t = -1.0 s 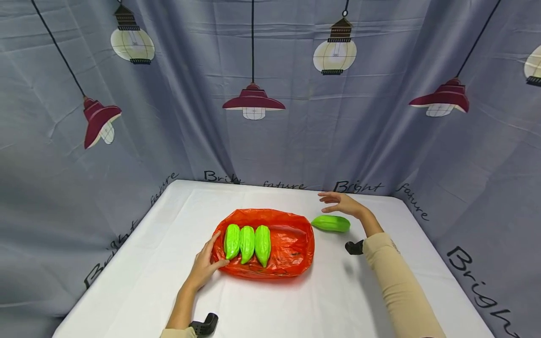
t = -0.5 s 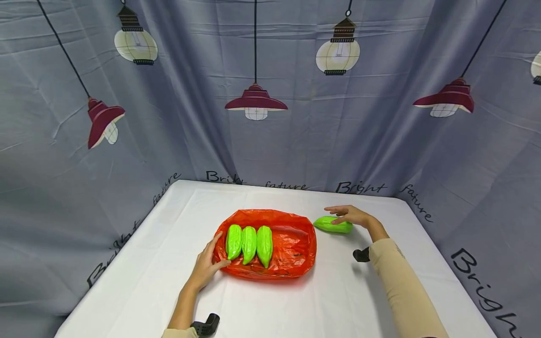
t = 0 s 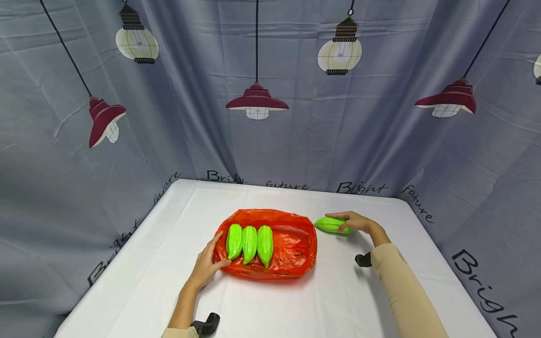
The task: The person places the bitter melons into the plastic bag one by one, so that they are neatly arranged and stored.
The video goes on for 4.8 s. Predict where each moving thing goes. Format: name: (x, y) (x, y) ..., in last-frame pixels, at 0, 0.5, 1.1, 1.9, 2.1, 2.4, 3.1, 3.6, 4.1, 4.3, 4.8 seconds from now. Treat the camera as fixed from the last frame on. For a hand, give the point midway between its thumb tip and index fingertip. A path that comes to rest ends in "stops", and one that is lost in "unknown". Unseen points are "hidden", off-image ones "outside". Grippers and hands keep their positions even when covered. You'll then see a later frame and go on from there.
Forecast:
green bitter melon: (334, 225) (335, 227) (335, 228) (333, 222) (328, 219) (321, 214) (302, 216) (288, 228) (284, 237) (282, 240) (281, 243)
right hand: (338, 224) (342, 226) (340, 227) (337, 221) (333, 217) (326, 212) (305, 215) (290, 226) (286, 234) (285, 236) (286, 240)

